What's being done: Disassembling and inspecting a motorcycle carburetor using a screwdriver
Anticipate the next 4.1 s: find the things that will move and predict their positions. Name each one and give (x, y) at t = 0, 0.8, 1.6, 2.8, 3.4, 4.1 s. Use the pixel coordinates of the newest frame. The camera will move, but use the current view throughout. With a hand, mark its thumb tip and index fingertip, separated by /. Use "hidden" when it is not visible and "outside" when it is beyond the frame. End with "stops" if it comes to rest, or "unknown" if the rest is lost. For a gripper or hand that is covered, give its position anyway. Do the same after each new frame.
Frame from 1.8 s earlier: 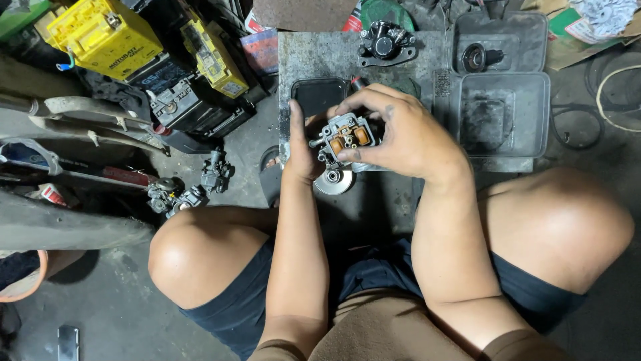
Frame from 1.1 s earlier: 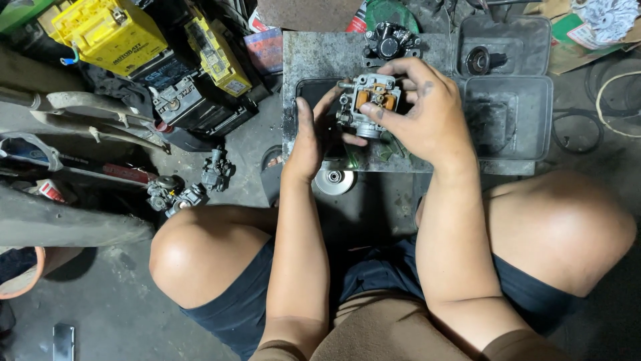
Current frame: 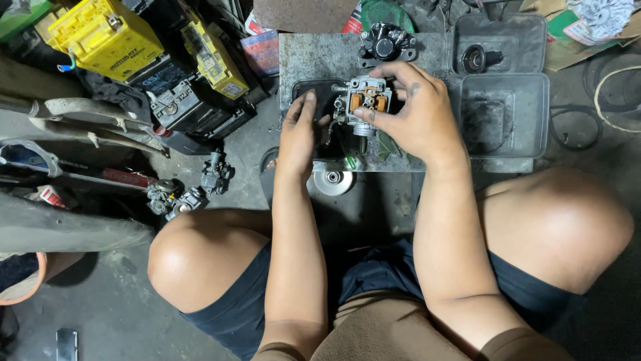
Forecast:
silver carburetor body: (365, 104) (341, 123) (317, 118) (345, 129) (345, 127) (317, 116)
orange carburetor float: (369, 101) (345, 120) (318, 111) (355, 125) (354, 122) (320, 107)
red and black screwdriver: hidden hidden (365, 96) (416, 46) (402, 51) (411, 49)
left hand: (309, 99)/(317, 95) (330, 134)/(332, 82) (297, 110)/(300, 84) (343, 118)/(338, 103) (341, 116)/(337, 104) (308, 105)/(302, 95)
right hand: (360, 115)/(374, 77) (334, 140)/(342, 83) (381, 126)/(384, 108) (399, 72)/(405, 39) (384, 78)/(388, 45) (405, 80)/(410, 64)

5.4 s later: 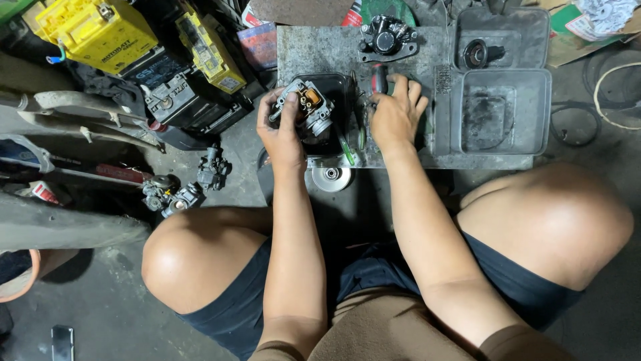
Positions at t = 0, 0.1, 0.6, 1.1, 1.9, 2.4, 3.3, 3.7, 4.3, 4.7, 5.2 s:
silver carburetor body: (306, 109) (305, 109) (307, 111) (311, 112) (318, 113) (325, 115) (354, 132) (357, 132) (356, 131) stops
orange carburetor float: (309, 98) (309, 99) (310, 101) (314, 102) (322, 105) (330, 107) (367, 129) (370, 129) (368, 128) (368, 128) (364, 123)
red and black screwdriver: (379, 84) (378, 85) (376, 83) (380, 83) (377, 86) (376, 86) (483, 43) (463, 52) (453, 52) (450, 54) (416, 68)
left hand: (293, 93)/(284, 92) (294, 93)/(284, 92) (294, 95)/(285, 91) (298, 102)/(295, 96) (307, 103)/(303, 93) (319, 103)/(309, 93) (358, 123)/(347, 110) (361, 122)/(350, 111) (358, 122)/(349, 110) (356, 121)/(348, 111) (353, 117)/(348, 105)
right hand: (371, 112)/(371, 104) (369, 109)/(370, 104) (366, 103)/(364, 93) (366, 102)/(367, 99) (376, 90)/(380, 81) (386, 113)/(390, 109) (457, 58)/(438, 56) (434, 71)/(417, 67) (420, 75)/(405, 68) (421, 76)/(403, 69) (365, 100)/(385, 54)

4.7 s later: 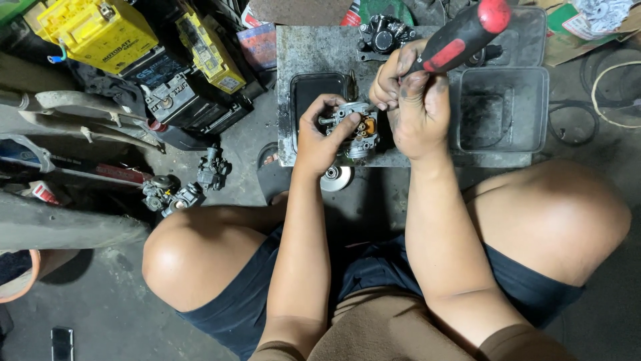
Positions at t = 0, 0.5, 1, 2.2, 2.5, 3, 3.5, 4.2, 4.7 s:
silver carburetor body: (355, 129) (353, 125) (354, 124) (372, 127) (369, 123) (363, 121) (362, 122) (362, 125) (364, 128)
orange carburetor float: (367, 126) (363, 121) (364, 119) (384, 122) (380, 118) (374, 116) (374, 117) (374, 120) (375, 124)
red and black screwdriver: (448, 50) (414, 65) (414, 65) (477, 72) (461, 67) (447, 62) (442, 60) (434, 68) (423, 89)
left hand: (355, 119)/(347, 109) (352, 115)/(347, 104) (352, 113)/(344, 104) (373, 115)/(364, 106) (368, 112)/(357, 104) (362, 111)/(351, 104) (359, 112)/(350, 105) (360, 115)/(350, 108) (362, 117)/(353, 109)
right hand: (418, 73)/(401, 66) (364, 97)/(383, 51) (366, 87)/(490, 5) (497, 81)/(485, 46) (467, 73)/(458, 39) (464, 70)/(448, 35) (455, 68)/(444, 33) (441, 77)/(430, 39) (430, 122)/(426, 52)

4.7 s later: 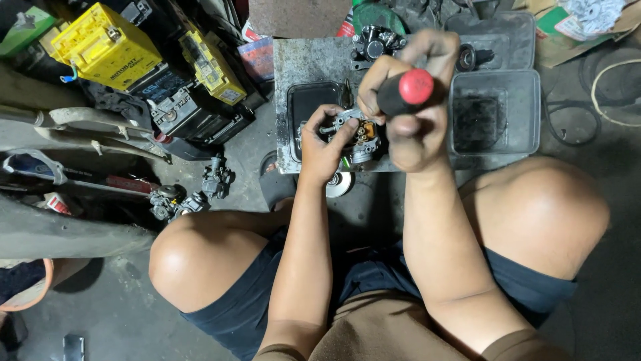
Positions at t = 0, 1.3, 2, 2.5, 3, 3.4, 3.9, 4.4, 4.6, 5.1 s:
silver carburetor body: (356, 135) (358, 131) (364, 132) (366, 132) (369, 134) stops
orange carburetor float: (366, 131) (369, 127) (375, 129) (377, 129) (380, 130) stops
red and black screwdriver: (397, 96) (421, 102) (416, 99) (419, 101) (418, 96) (413, 99) (409, 85) (417, 84) (422, 82) (419, 71)
left hand: (353, 124)/(344, 117) (355, 119)/(349, 113) (362, 121)/(356, 114) (364, 122)/(358, 114) (368, 122)/(362, 116) stops
right hand: (401, 127)/(401, 62) (445, 129)/(444, 75) (461, 121)/(409, 50) (413, 118)/(432, 75) (407, 114)/(432, 59) (395, 119)/(435, 80) (437, 96)/(411, 57) (453, 92)/(399, 66) (421, 113)/(433, 39) (426, 96)/(416, 40)

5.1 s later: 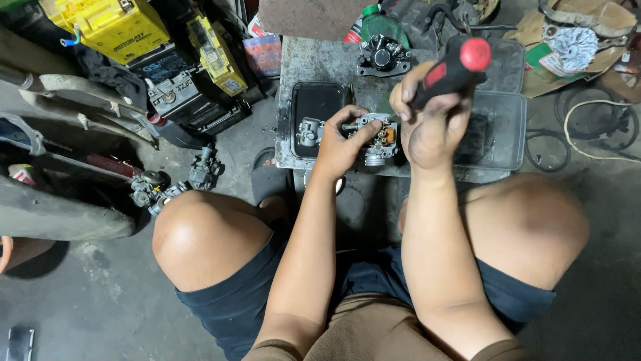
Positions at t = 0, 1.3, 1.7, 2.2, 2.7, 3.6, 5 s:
silver carburetor body: (376, 138) (366, 136) (365, 136) (367, 136) (358, 128) (320, 112) (329, 114)
orange carburetor float: (386, 134) (376, 132) (375, 132) (377, 132) (367, 125) (319, 102) (327, 111)
red and black screwdriver: (442, 78) (421, 66) (427, 62) (438, 59) (384, 86) (370, 113) (369, 104)
left hand: (376, 127)/(369, 121) (365, 124)/(359, 121) (364, 123)/(359, 120) (366, 125)/(361, 122) (362, 116)/(353, 110) (305, 96)/(300, 98) (301, 100)/(313, 96)
right hand: (448, 101)/(440, 52) (427, 78)/(399, 62) (430, 83)/(400, 61) (432, 84)/(419, 56) (366, 116)/(376, 111) (372, 134)/(379, 127) (371, 114)/(379, 110)

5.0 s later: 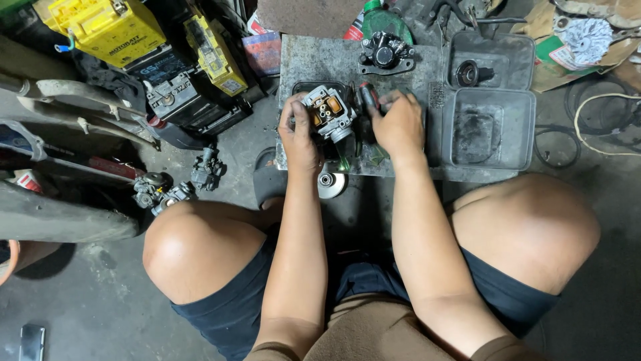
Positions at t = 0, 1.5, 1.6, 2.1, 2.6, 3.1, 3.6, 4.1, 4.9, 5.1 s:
silver carburetor body: (327, 113) (327, 116) (327, 116) (331, 116) (366, 139) (382, 144) (393, 145) stops
orange carburetor float: (325, 110) (328, 111) (330, 110) (337, 105) (382, 85) (396, 87) (398, 96) (398, 99) (399, 104) (399, 106)
red and black screwdriver: (370, 101) hidden hidden hidden hidden (389, 94) stops
left hand: (298, 101)/(311, 95) (309, 100)/(313, 99) (306, 101)/(315, 98) (308, 100)/(317, 98) (364, 132)/(360, 92) (381, 137)/(374, 88) (396, 137)/(394, 99) stops
right hand: (373, 111)/(381, 107) (335, 120)/(335, 99) (335, 119)/(337, 98) (344, 112)/(349, 90) (391, 101)/(400, 76) (405, 102)/(414, 85) (404, 110)/(412, 95) (405, 114)/(411, 100) (415, 104)/(411, 101) (415, 107)/(413, 105)

